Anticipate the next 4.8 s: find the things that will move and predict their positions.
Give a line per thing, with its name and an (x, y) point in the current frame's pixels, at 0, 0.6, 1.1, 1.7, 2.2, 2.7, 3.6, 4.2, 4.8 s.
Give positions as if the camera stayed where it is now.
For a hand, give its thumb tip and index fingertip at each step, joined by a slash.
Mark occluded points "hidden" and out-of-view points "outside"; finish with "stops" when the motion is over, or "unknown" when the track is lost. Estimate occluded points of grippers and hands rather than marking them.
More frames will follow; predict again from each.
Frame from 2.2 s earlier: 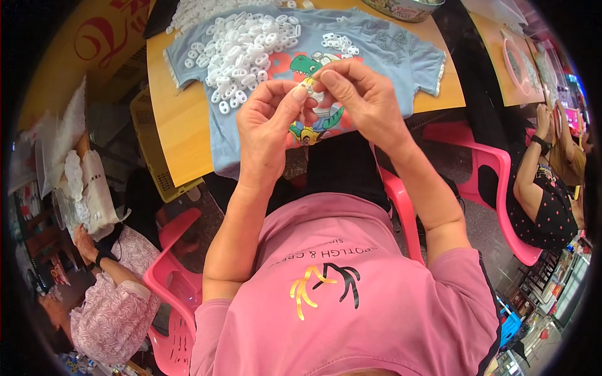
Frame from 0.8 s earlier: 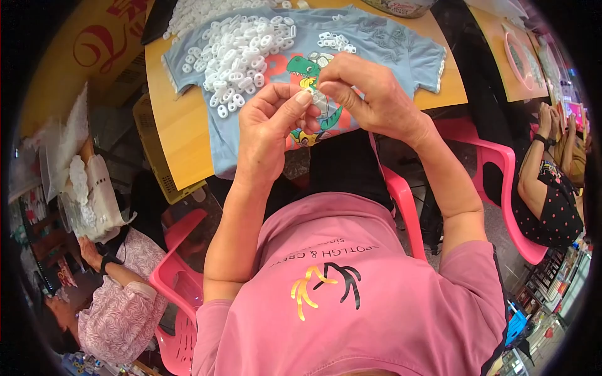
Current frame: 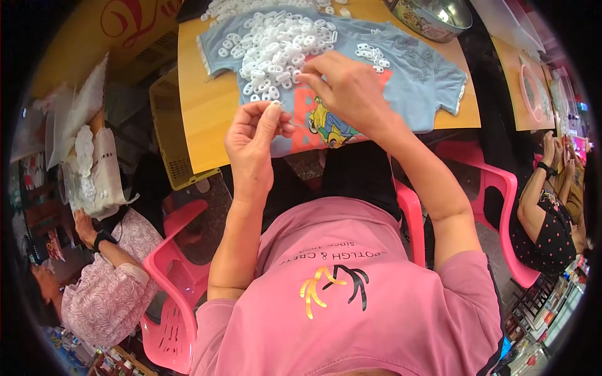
small white plastic cord-lock insert: (277, 103) (285, 97) (308, 97) (317, 99) (321, 98) (322, 95) (326, 96) (330, 97) (325, 101)
white oval two-hole cord-lock shell: (297, 76) (311, 79) (324, 83) (341, 79) (341, 86) (345, 92) (335, 92) (333, 91) (325, 93)
left hand: (275, 109)/(276, 106) (282, 100)/(282, 95) (305, 103)/(306, 95) (316, 104)/(317, 98) (318, 103)/(318, 94) (319, 99)/(318, 94) (325, 99)/(324, 100) (326, 97)/(326, 100) (314, 97)/(321, 91)
right hand: (307, 78)/(313, 70) (321, 72)/(312, 82) (333, 82)/(321, 72) (350, 81)/(331, 69) (352, 92)/(340, 79) (353, 94)/(343, 80) (348, 95)/(343, 83) (344, 98)/(340, 85) (340, 93)/(334, 69)

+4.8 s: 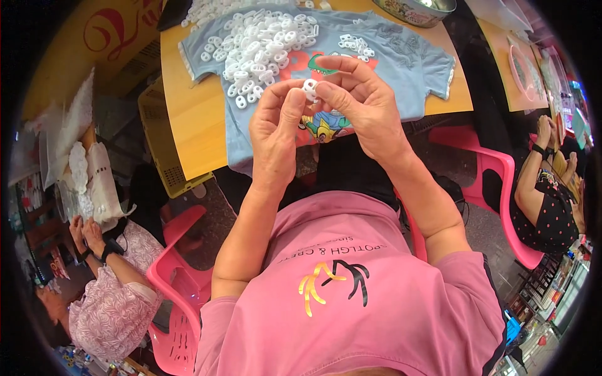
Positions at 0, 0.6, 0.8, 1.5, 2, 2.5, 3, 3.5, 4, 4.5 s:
white oval two-hole cord-lock shell: (309, 87) (279, 113) (268, 116) hidden hidden hidden hidden hidden hidden hidden
small white plastic cord-lock insert: hidden hidden hidden hidden (369, 51) (362, 87) (363, 90) (375, 90) (376, 95) (375, 100)
left hand: (299, 92)/(306, 86) (283, 123)/(306, 106) (265, 120)/(285, 102) (171, 126)/(157, 114) (323, 107)/(326, 90) (354, 96)/(361, 80) (362, 98)/(361, 93) (370, 96)/(370, 92) (370, 97)/(371, 93) (368, 102)/(368, 100)
right hand: (324, 86)/(317, 62) (297, 115)/(296, 67) (287, 117)/(287, 72) (368, 62)/(372, 56) (373, 55)/(376, 50) (371, 81)/(363, 87) (374, 94)/(374, 93) (383, 96)/(385, 90) (398, 89)/(401, 84) (416, 54)/(417, 50)

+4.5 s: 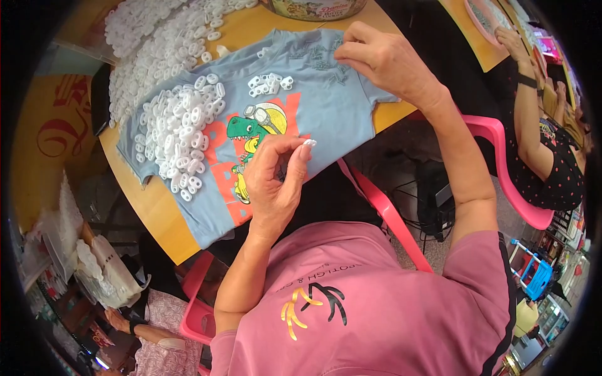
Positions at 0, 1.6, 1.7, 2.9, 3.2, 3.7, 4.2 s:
small white plastic cord-lock insert: (309, 143) (307, 139) (306, 139) (292, 131) (293, 130) (288, 130) (280, 124)
left hand: (302, 149)/(302, 146) (303, 146)/(301, 143) (302, 146)/(300, 143) (285, 137)/(287, 132) unknown
right hand: (346, 58)/(346, 53) (354, 65)/(356, 57) (355, 65)/(357, 57) (304, 121)/(294, 121) (303, 121)/(296, 120) (297, 127)/(295, 127) (299, 122)/(293, 111)

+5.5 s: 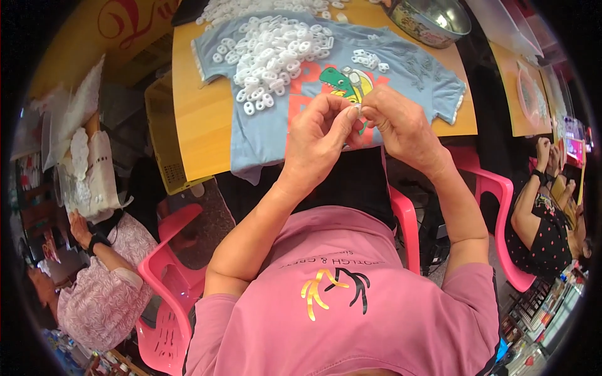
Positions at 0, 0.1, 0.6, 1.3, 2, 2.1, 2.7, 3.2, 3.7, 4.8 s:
small white plastic cord-lock insert: (357, 107) (353, 107) (331, 117) (320, 100) (314, 100) (309, 99) (326, 92) (325, 87) (322, 88) (321, 93)
white oval two-hole cord-lock shell: hidden hidden hidden hidden (330, 60) (330, 66) (341, 89) (336, 76) (336, 79) (327, 87)
left hand: (354, 110)/(354, 112) (347, 109)/(347, 111) (329, 118)/(329, 119) (315, 104)/(317, 106) (308, 104)/(312, 105) (307, 103)/(310, 103) (319, 92)/(323, 89) (322, 90)/(324, 92) (320, 91)/(320, 92) (304, 91)/(318, 89)
right hand: (368, 114)/(369, 108) (365, 110)/(366, 107) (341, 116)/(343, 115) (330, 55)/(331, 43) (335, 60)/(330, 51) (336, 65)/(328, 58) (345, 92)/(339, 81) (348, 81)/(344, 73) (346, 89)/(343, 75) (339, 92)/(331, 72)

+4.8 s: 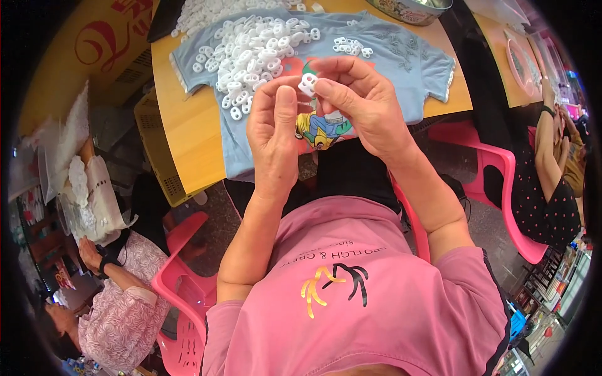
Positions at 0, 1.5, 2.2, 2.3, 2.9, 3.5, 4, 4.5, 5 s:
small white plastic cord-lock insert: (367, 53) (367, 53) (367, 53) (366, 53) (374, 70) (368, 94) stops
left hand: (287, 90)/(302, 85) (144, 143)/(133, 138) (246, 124)/(236, 102) (296, 121)/(296, 97) (361, 76)/(361, 71) (361, 98)/(358, 97) stops
right hand: (324, 85)/(313, 66) (394, 58)/(392, 52) (380, 54)/(382, 46) (372, 56)/(374, 48) (380, 70)/(373, 73) (417, 76)/(417, 72) (408, 63)/(407, 59) (402, 59)/(402, 56) (406, 56)/(408, 52)

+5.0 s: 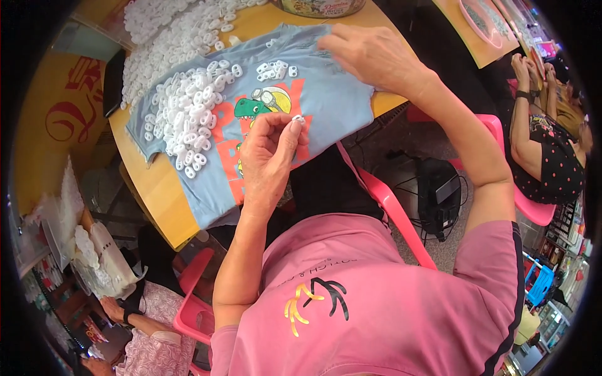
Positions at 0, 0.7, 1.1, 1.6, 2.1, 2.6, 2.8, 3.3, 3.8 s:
small white plastic cord-lock insert: (299, 118) (299, 119) (299, 119) (299, 118) (298, 117) (284, 112) (292, 119) (314, 145) (301, 157)
left hand: (297, 123)/(296, 122) (297, 123)/(296, 122) (298, 123)/(297, 122) (297, 122)/(296, 122) (295, 121)/(294, 120) (281, 113)/(285, 113) (289, 122)/(290, 119) (310, 149)/(306, 144) (297, 163)/(295, 156)
right hand: (338, 55)/(339, 50) (351, 70)/(341, 61) (334, 76)/(340, 69) (336, 64)/(339, 58) (322, 74)/(329, 66) (298, 87)/(289, 77) (302, 76)/(297, 67) (277, 104)/(275, 94) (267, 95)/(276, 87)

